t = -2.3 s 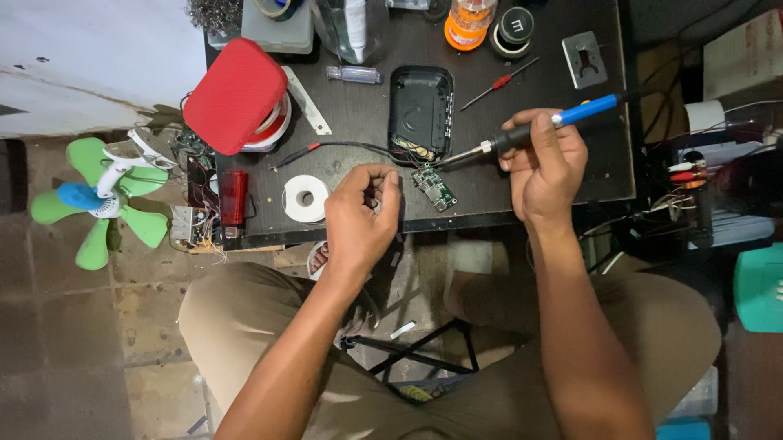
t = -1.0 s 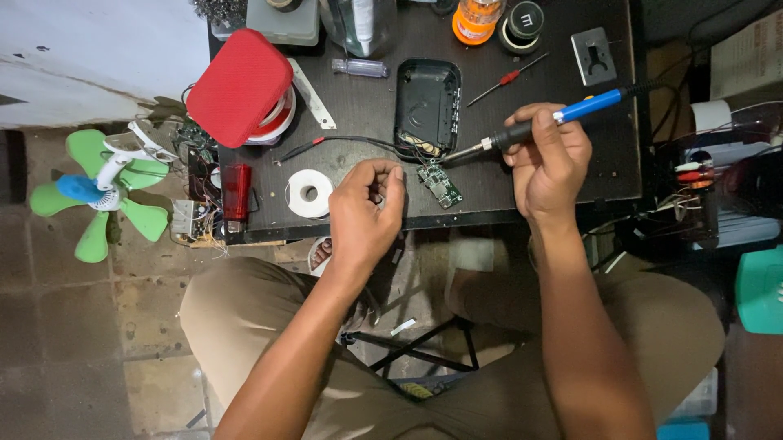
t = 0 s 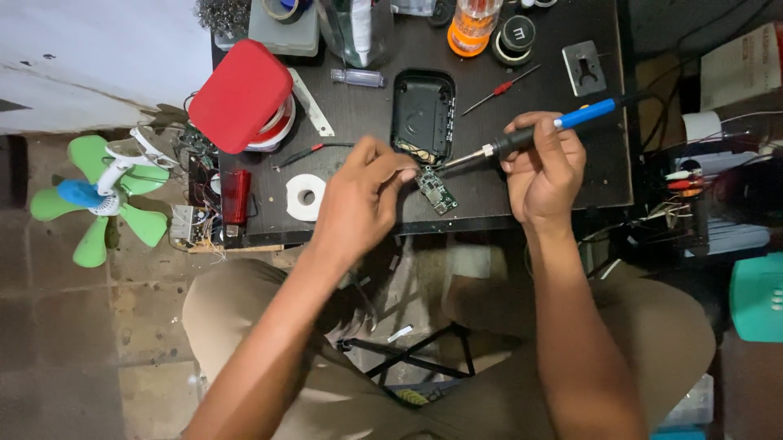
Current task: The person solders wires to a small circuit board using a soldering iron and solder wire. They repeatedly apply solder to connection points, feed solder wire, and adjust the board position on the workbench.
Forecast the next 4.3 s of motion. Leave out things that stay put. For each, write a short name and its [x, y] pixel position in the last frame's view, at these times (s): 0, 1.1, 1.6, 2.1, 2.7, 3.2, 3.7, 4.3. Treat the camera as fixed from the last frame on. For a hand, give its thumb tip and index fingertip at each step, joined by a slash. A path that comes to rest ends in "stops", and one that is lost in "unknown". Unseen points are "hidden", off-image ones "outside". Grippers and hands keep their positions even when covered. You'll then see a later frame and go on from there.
thin solder wire: [415, 171] [429, 150] [430, 154] [430, 154] [429, 153] stops
left hand: [409, 170]/[415, 170] [388, 131]/[421, 142] [391, 136]/[423, 145] [400, 140]/[417, 152] [399, 135]/[418, 149] [397, 131]/[418, 144] stops

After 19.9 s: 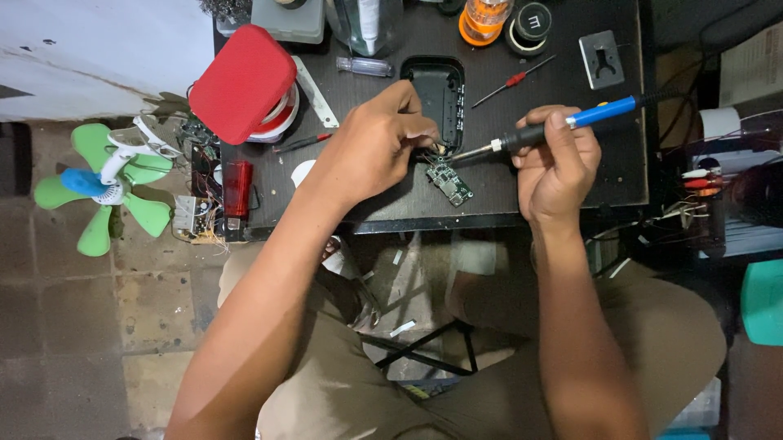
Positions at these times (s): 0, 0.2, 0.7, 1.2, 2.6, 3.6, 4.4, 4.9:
thin solder wire: [440, 147] [440, 146] [440, 147] [440, 148] [379, 114] hidden hidden hidden
black cable with red and black leads: [316, 139] [316, 139] [316, 139] [316, 139] [316, 139] [316, 139] [422, 143] [423, 157]
left hand: [404, 137]/[425, 143] [406, 138]/[427, 144] [406, 138]/[431, 143] [402, 139]/[424, 147] [365, 112]/[375, 106] [381, 135]/[393, 120] [413, 136]/[418, 132] [410, 148]/[418, 153]
right hand: [553, 116]/[537, 123] [552, 116]/[536, 123] [550, 115]/[533, 122] [548, 117]/[534, 124] [576, 112]/[550, 117] stops

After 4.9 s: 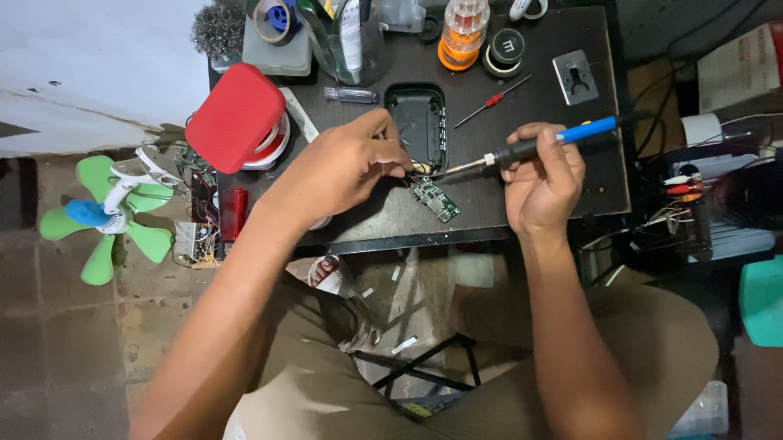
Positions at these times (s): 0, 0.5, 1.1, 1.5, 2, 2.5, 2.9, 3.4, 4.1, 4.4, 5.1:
black cable with red and black leads: [409, 176] [410, 178] [290, 173] [292, 176] [288, 186] stops
left hand: [393, 169]/[401, 174] [397, 167]/[401, 174] [402, 153]/[403, 174] [412, 154]/[409, 173] [413, 155]/[411, 171] [412, 153]/[400, 175] [412, 158]/[407, 175] stops
right hand: [547, 129]/[524, 135] [548, 131]/[525, 136] [547, 134]/[524, 139] [546, 135]/[522, 139] [539, 132]/[516, 138] [531, 135]/[511, 142] stops

